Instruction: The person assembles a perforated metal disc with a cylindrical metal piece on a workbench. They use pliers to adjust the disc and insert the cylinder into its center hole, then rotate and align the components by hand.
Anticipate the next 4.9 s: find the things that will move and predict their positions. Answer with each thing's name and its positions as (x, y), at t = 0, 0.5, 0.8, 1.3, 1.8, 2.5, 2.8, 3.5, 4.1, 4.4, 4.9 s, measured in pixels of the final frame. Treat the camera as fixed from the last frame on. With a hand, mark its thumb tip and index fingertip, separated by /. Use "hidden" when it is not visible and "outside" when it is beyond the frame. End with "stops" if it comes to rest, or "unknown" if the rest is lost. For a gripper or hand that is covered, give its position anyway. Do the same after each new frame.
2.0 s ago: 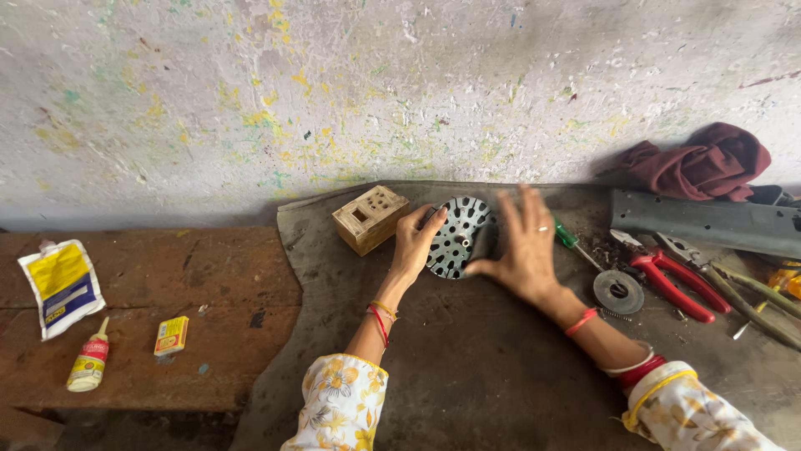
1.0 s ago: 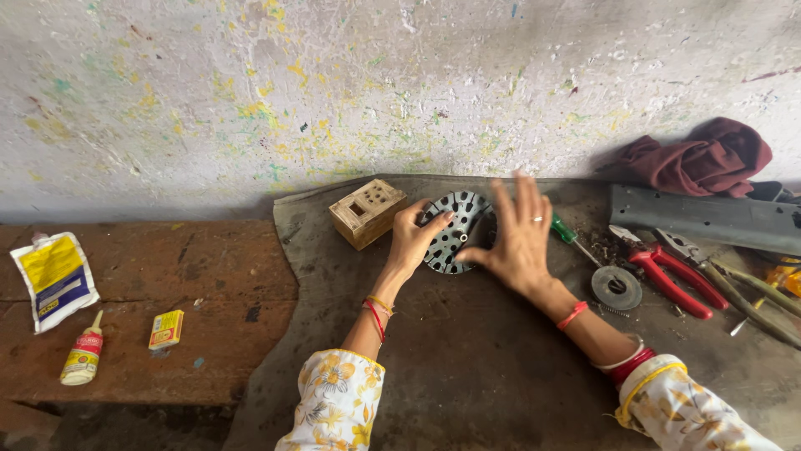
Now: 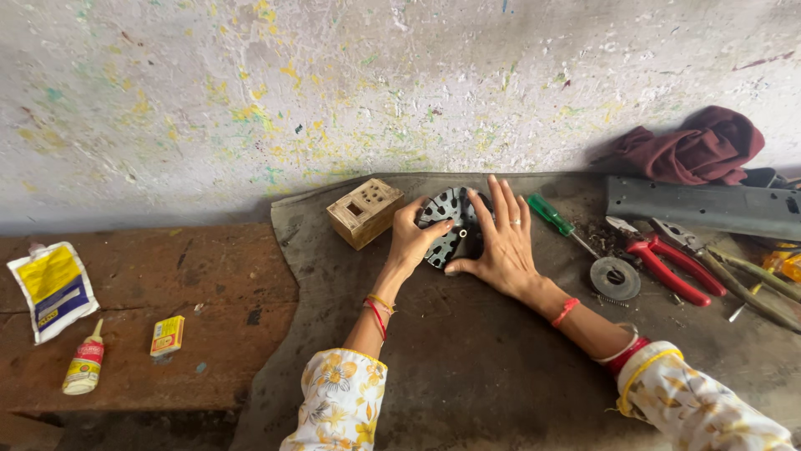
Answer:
dark piece of sandpaper: (473, 238) (480, 227) (474, 233) (478, 233) (481, 230) (485, 230) (486, 227) (486, 218) (483, 235) (486, 229) (487, 226)
right hand: (447, 274)/(475, 193) (456, 252)/(501, 171) (452, 276)/(479, 191) (454, 267)/(487, 181) (461, 252)/(504, 170) (467, 260)/(502, 173) (468, 256)/(508, 169) (471, 239)/(503, 202) (475, 251)/(491, 237) (477, 246)/(494, 239) (473, 251)/(514, 174)

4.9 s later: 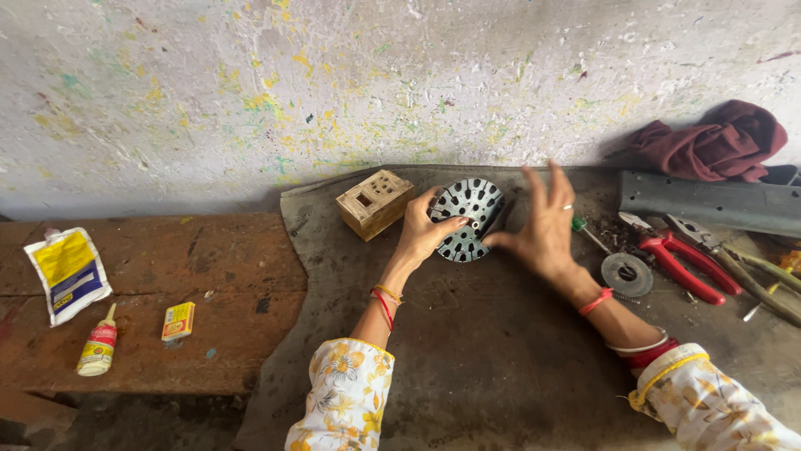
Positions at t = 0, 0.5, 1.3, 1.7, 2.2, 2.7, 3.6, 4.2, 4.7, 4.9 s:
dark piece of sandpaper: (499, 218) (495, 224) (505, 221) (509, 222) (502, 216) (497, 251) (485, 216) (492, 197) (493, 191) (497, 192)
right hand: (484, 243)/(528, 165) (481, 260)/(510, 174) (482, 252)/(518, 170) (479, 248)/(519, 168) (489, 229)/(514, 171) (497, 267)/(501, 247) (487, 221)/(484, 204) (492, 216)/(478, 187) (495, 218)/(492, 179) (499, 212)/(499, 170)

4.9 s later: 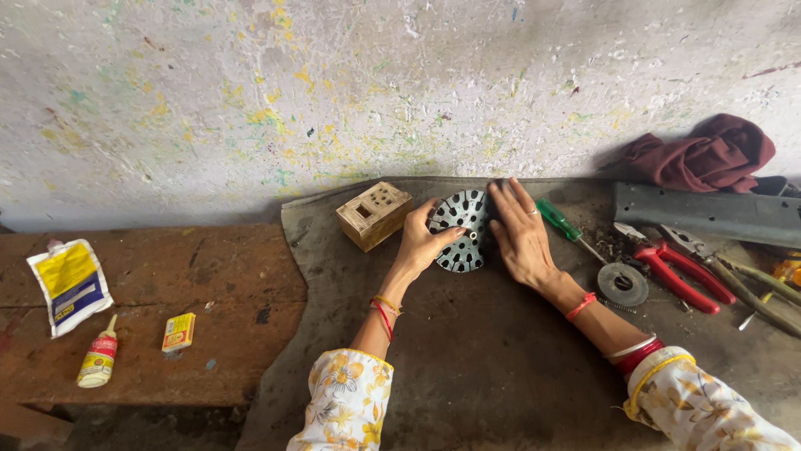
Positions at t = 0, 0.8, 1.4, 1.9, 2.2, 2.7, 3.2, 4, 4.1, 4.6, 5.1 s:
perforated metal disc with shaft: (466, 231) (467, 231) (463, 231) (468, 232) (476, 228) (464, 218) (441, 221) (454, 216) (448, 218) (442, 225) (445, 225)
dark piece of sandpaper: (492, 204) (487, 208) (489, 209) (506, 195) (513, 192) (511, 190) (497, 197) (473, 210) (473, 210) (476, 208) (479, 206)
left hand: (464, 230)/(456, 211) (456, 220)/(446, 201) (444, 208)/(445, 206) (457, 219)/(452, 204) (470, 225)/(465, 210) (455, 215)/(450, 200) (457, 219)/(451, 205) (455, 217)/(451, 203) (454, 218)/(451, 199) stops
right hand: (494, 224)/(494, 183) (485, 233)/(482, 191) (482, 227)/(495, 180) (513, 205)/(509, 183) (518, 202)/(516, 182) (519, 205)/(513, 178) (452, 235)/(449, 206) (462, 235)/(474, 188) (453, 244)/(459, 198) (438, 255)/(441, 206) (438, 263)/(442, 208)

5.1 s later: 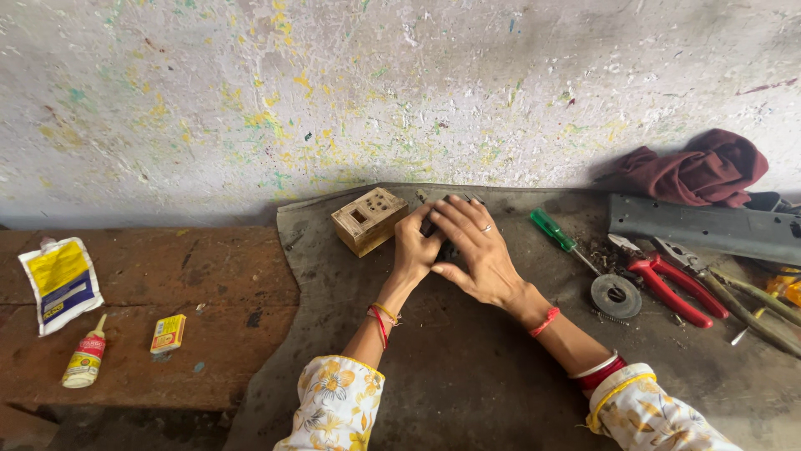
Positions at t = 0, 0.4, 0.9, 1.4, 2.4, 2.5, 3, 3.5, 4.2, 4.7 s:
perforated metal disc with shaft: (441, 231) (454, 218) (454, 217) (435, 227) (437, 235) (441, 230) (455, 226) (455, 222) (447, 231) (444, 238)
left hand: (446, 223)/(443, 203) (455, 219)/(447, 204) (455, 221)/(449, 205) (450, 226)/(447, 205) (390, 320)/(335, 283) (392, 298)/(348, 257) (442, 202)/(444, 201) (428, 198)/(433, 224) (429, 201)/(434, 228) (435, 200)/(438, 221)
right hand: (433, 269)/(438, 214) (470, 222)/(484, 187) (462, 231)/(484, 184) (437, 252)/(436, 206) (449, 226)/(456, 195) (455, 227)/(458, 196) (458, 225)/(460, 192) (472, 214)/(480, 184) (441, 259)/(449, 204) (431, 270)/(442, 211)

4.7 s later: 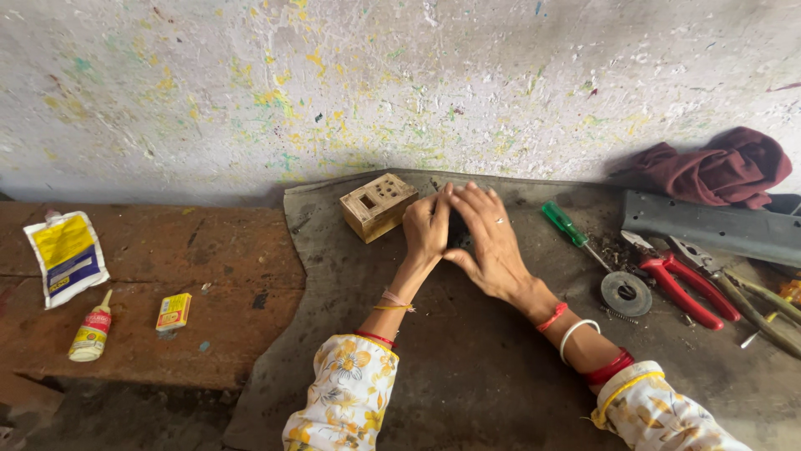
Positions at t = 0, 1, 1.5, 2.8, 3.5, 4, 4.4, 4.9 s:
perforated metal disc with shaft: (456, 225) (457, 225) (454, 224) (470, 209) (455, 223) (447, 208) stops
dark piece of sandpaper: hidden hidden hidden (490, 204) hidden hidden (471, 246) (471, 242)
left hand: (448, 185)/(450, 208) (445, 184)/(446, 214) (444, 184)/(446, 212) (454, 186)/(453, 200) (452, 188)/(455, 191) (423, 181)/(421, 184) (424, 180)/(428, 187) (441, 186)/(421, 175)
right hand: (442, 256)/(456, 197) (442, 256)/(461, 191) (438, 262)/(455, 193) (473, 224)/(499, 176) (444, 259)/(463, 194) (453, 240)/(460, 195) (470, 262)/(475, 239) (475, 242)/(477, 237)

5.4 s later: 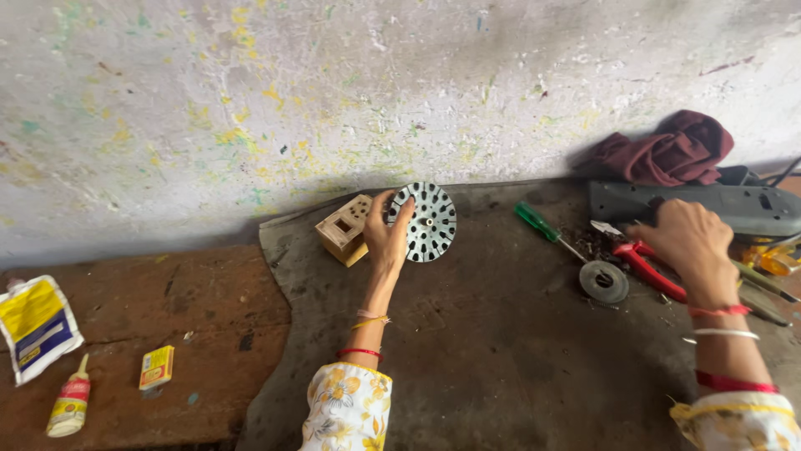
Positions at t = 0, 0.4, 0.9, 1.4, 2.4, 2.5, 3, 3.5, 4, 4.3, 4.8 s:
dark piece of sandpaper: (653, 210) (663, 212) (529, 183) (499, 212) (506, 200) (506, 201) (519, 197) (508, 214) (483, 238) (485, 235) (476, 239)
olive-handled pliers: (758, 288) (632, 231) (531, 257) (498, 267) (479, 254) (492, 249) (488, 253) (489, 262) (483, 262) (471, 265) (465, 262)
left hand: (412, 201)/(395, 192) (396, 197)/(392, 194) (397, 200)/(393, 190) (403, 199)/(391, 190) (543, 280)/(487, 255) (547, 281)/(498, 245) (491, 286)/(472, 255) (485, 270)/(496, 256) (477, 271)/(485, 254) (465, 269)/(472, 250) (450, 258)/(448, 254)
right hand: (635, 231)/(662, 228) (654, 242)/(660, 218) (507, 204)/(519, 181) (508, 210)/(507, 198) (510, 210)/(510, 194) (511, 208)/(511, 197) (517, 202)/(515, 189) (513, 217)/(506, 205) (494, 250)/(480, 222) (498, 251)/(488, 217) (480, 262)/(481, 226)

